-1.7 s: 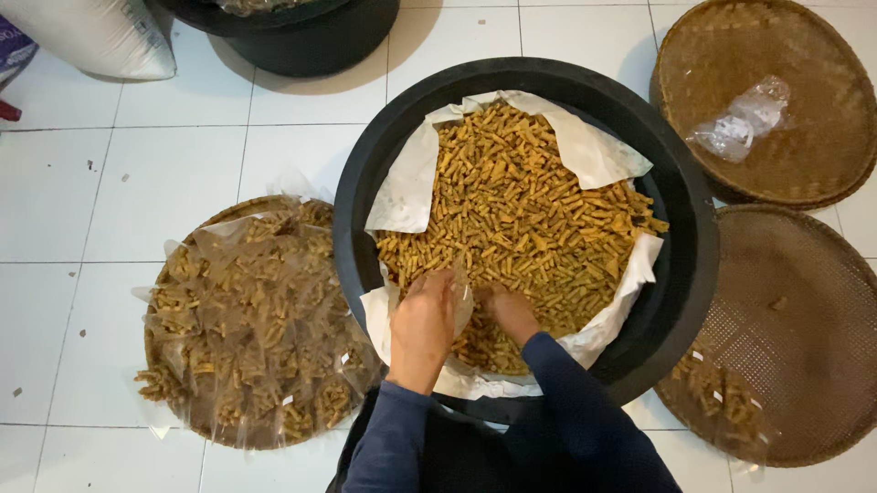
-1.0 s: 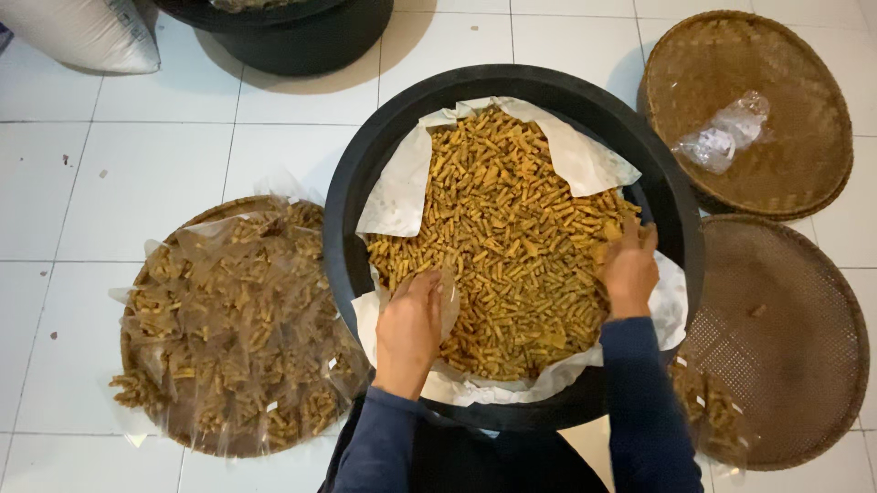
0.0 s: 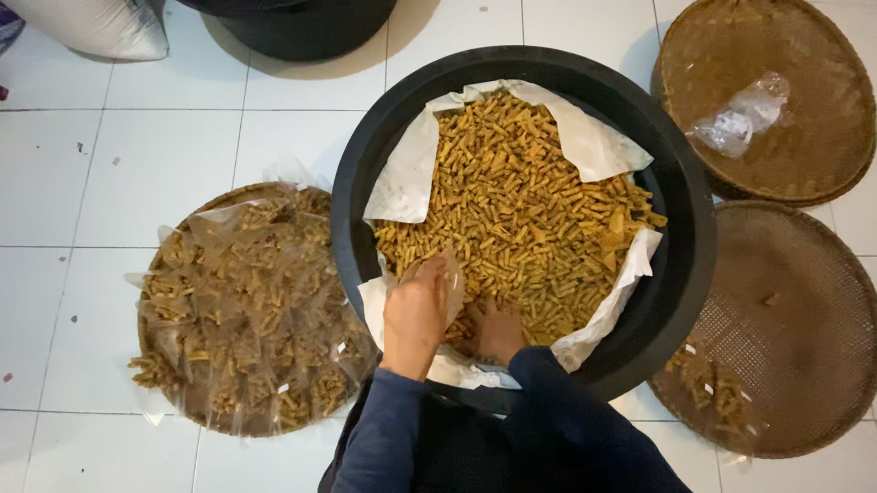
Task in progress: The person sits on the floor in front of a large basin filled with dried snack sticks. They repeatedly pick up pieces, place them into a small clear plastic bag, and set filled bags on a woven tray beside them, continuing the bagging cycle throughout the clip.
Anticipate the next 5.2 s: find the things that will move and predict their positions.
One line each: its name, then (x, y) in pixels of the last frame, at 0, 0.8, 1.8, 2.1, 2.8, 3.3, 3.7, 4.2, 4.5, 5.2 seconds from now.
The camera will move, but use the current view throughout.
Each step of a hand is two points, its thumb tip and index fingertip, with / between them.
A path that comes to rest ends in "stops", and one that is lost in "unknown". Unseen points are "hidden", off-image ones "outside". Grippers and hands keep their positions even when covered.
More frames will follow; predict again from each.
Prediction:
small clear plastic bag: (448, 285) (452, 285) (497, 282) (499, 289) (493, 285) (446, 273) (446, 272) (448, 274) stops
handful of yellow snack sticks: hidden (507, 297) (524, 266) (517, 275) hidden hidden hidden hidden hidden hidden
left hand: (440, 276)/(439, 262) (453, 277)/(449, 268) (484, 277)/(481, 275) (484, 276)/(481, 272) (469, 266)/(471, 250) (417, 257)/(413, 253) (416, 256)/(413, 250) (419, 256)/(416, 254) stops
right hand: (459, 342)/(466, 302) (512, 274)/(494, 272) (566, 258)/(533, 263) (561, 273)/(521, 273) (578, 236)/(561, 227) (483, 278)/(475, 261) (481, 279)/(482, 263) (493, 269)/(499, 265) (412, 294)/(421, 256) (438, 294)/(438, 279)

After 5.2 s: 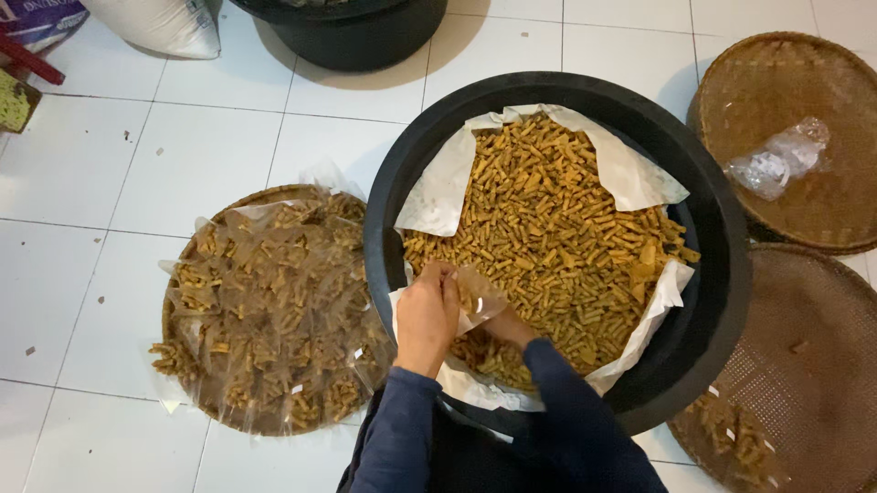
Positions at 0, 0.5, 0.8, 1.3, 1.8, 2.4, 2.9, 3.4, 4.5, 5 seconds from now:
small clear plastic bag: (476, 299) (513, 309) (517, 309) (511, 299) (474, 283) (491, 297) (491, 295) (501, 295) (561, 314) outside
handful of yellow snack sticks: hidden (578, 277) (549, 286) hidden hidden hidden hidden hidden hidden hidden
left hand: (450, 277)/(450, 272) (489, 281)/(485, 277) (498, 281)/(492, 281) (481, 278)/(477, 274) (445, 265)/(439, 262) (465, 271)/(463, 270) (461, 272)/(461, 266) (470, 275)/(468, 269) (519, 291)/(509, 253) (517, 306)/(512, 282)
right hand: (460, 311)/(460, 296) (617, 249)/(585, 247) (573, 289)/(549, 272) (577, 273)/(548, 271) (444, 351)/(448, 313) (503, 312)/(504, 303) (465, 334)/(466, 305) (547, 284)/(553, 263) (583, 288)/(582, 277) outside

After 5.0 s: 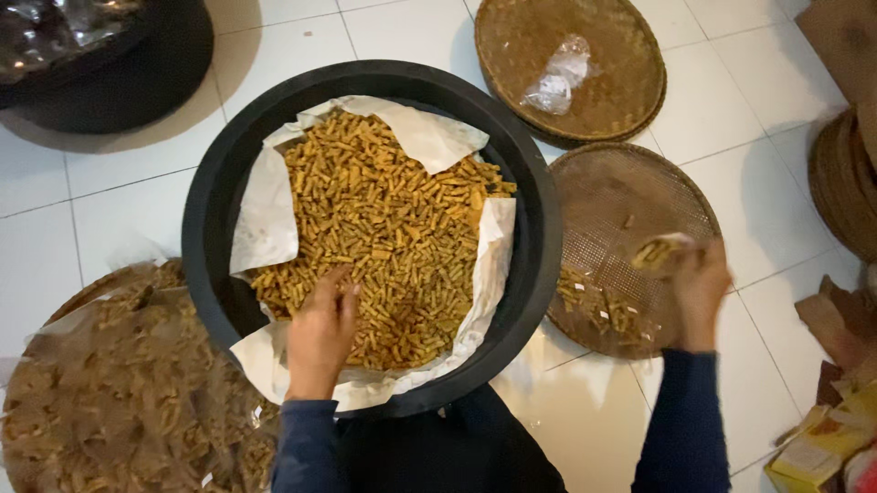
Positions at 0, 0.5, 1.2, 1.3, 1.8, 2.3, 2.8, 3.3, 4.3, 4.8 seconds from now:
small clear plastic bag: (660, 253) (633, 325) stops
small clear plastic bag: hidden hidden hidden hidden hidden hidden hidden (594, 338) (353, 278) (351, 306)
left hand: (356, 288)/(344, 269) (351, 297)/(340, 280) (339, 298)/(328, 282) (339, 298)/(327, 282) (324, 295)/(311, 279) (342, 292)/(335, 276) (332, 292)/(325, 278) (354, 301)/(346, 283) (336, 319)/(358, 312) (354, 294)/(360, 310)
right hand: (694, 242)/(692, 245) (624, 312)/(647, 310) (515, 371)/(550, 361) (514, 369)/(556, 359) (508, 348)/(541, 337) (506, 343)/(526, 332) (522, 339)/(536, 333) (593, 337)/(596, 330) (380, 273)/(382, 269) (371, 304)/(379, 273)

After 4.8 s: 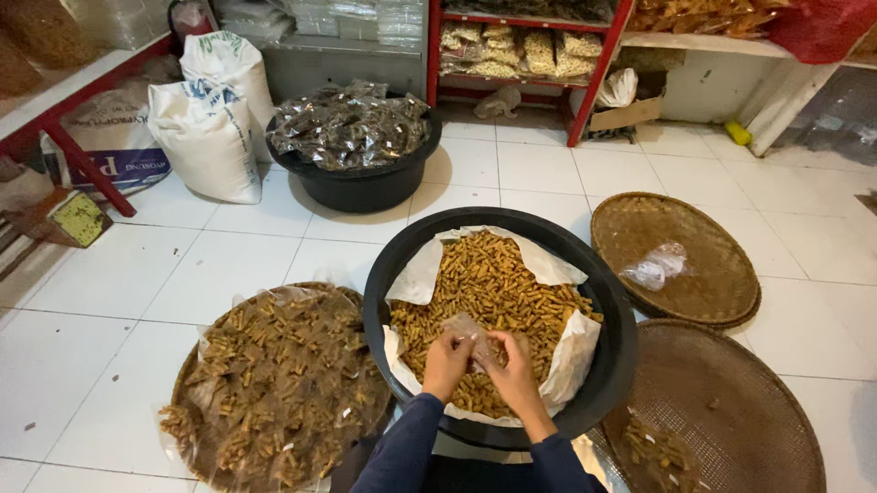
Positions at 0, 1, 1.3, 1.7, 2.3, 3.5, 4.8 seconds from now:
small clear plastic bag: (470, 340) (473, 336) (493, 335) (475, 354) (459, 341) (456, 347) (470, 352)
left hand: (478, 328)/(475, 344) (494, 356)/(488, 350) (476, 363)/(481, 349) (472, 350)/(470, 351) (456, 335)/(454, 319) (448, 336)/(447, 328) (455, 330)/(453, 330)
right hand: (482, 346)/(494, 328) (492, 348)/(483, 327) (489, 317)/(489, 300) (465, 351)/(462, 339) (474, 361)/(490, 341) (441, 393)/(455, 372) (511, 311)/(507, 307)

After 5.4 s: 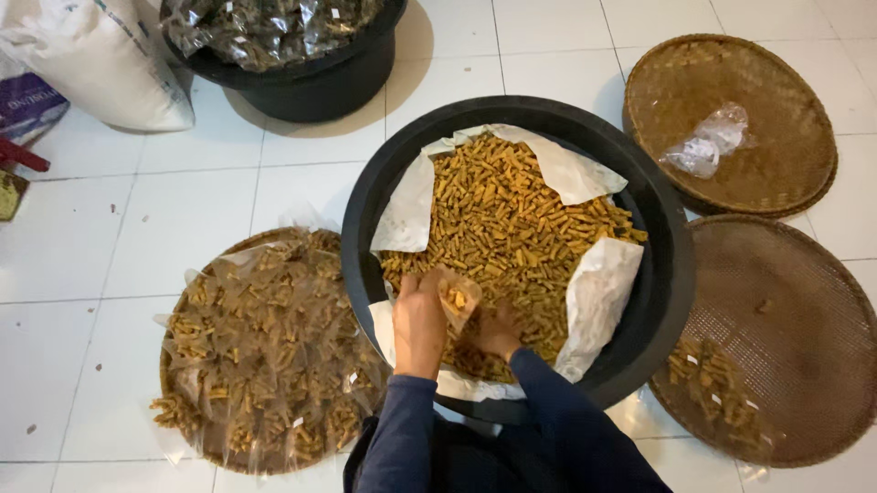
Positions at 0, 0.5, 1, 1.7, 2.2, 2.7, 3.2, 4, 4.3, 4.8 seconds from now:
small clear plastic bag: (458, 299) (448, 290) (448, 288) (490, 298) (490, 301) (468, 289) (444, 279) (475, 289) (498, 292) (492, 294)
handful of yellow snack sticks: hidden hidden hidden (522, 255) (483, 274) hidden hidden hidden hidden hidden
left hand: (429, 296)/(437, 272) (436, 304)/(423, 268) (435, 298)/(427, 260) (479, 290)/(485, 258) (486, 285)/(480, 263) (458, 287)/(450, 258) (427, 289)/(414, 256) (458, 294)/(453, 259) (484, 294)/(483, 260) (484, 291)/(477, 257)
right hand: (450, 332)/(469, 289) (442, 347)/(454, 310) (446, 352)/(447, 329) (507, 241)/(517, 236) (493, 271)/(480, 275) (512, 279)/(514, 274) (474, 337)/(492, 306) (521, 267)/(522, 270) (508, 259)/(511, 254) (502, 305)/(501, 290)

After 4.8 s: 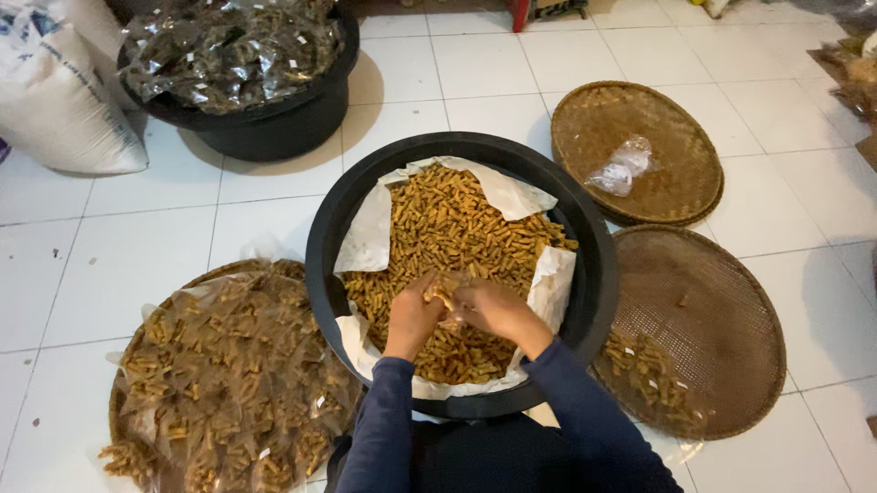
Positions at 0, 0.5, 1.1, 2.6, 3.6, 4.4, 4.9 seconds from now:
small clear plastic bag: (447, 301) (640, 288) (690, 401) stops
small clear plastic bag: hidden hidden hidden hidden (634, 412) (617, 367) (514, 291)
left hand: (439, 300)/(432, 270) (407, 275)/(405, 262) (386, 296)/(384, 285) (497, 448)/(510, 403) (359, 359)/(355, 358) (553, 407)/(552, 402) (489, 348)/(476, 323)
right hand: (457, 310)/(454, 296) (704, 298)/(696, 297) (687, 381)/(688, 365) (573, 415)/(584, 418) (629, 417)/(626, 420) (625, 383)/(625, 382) (525, 279)/(532, 282)

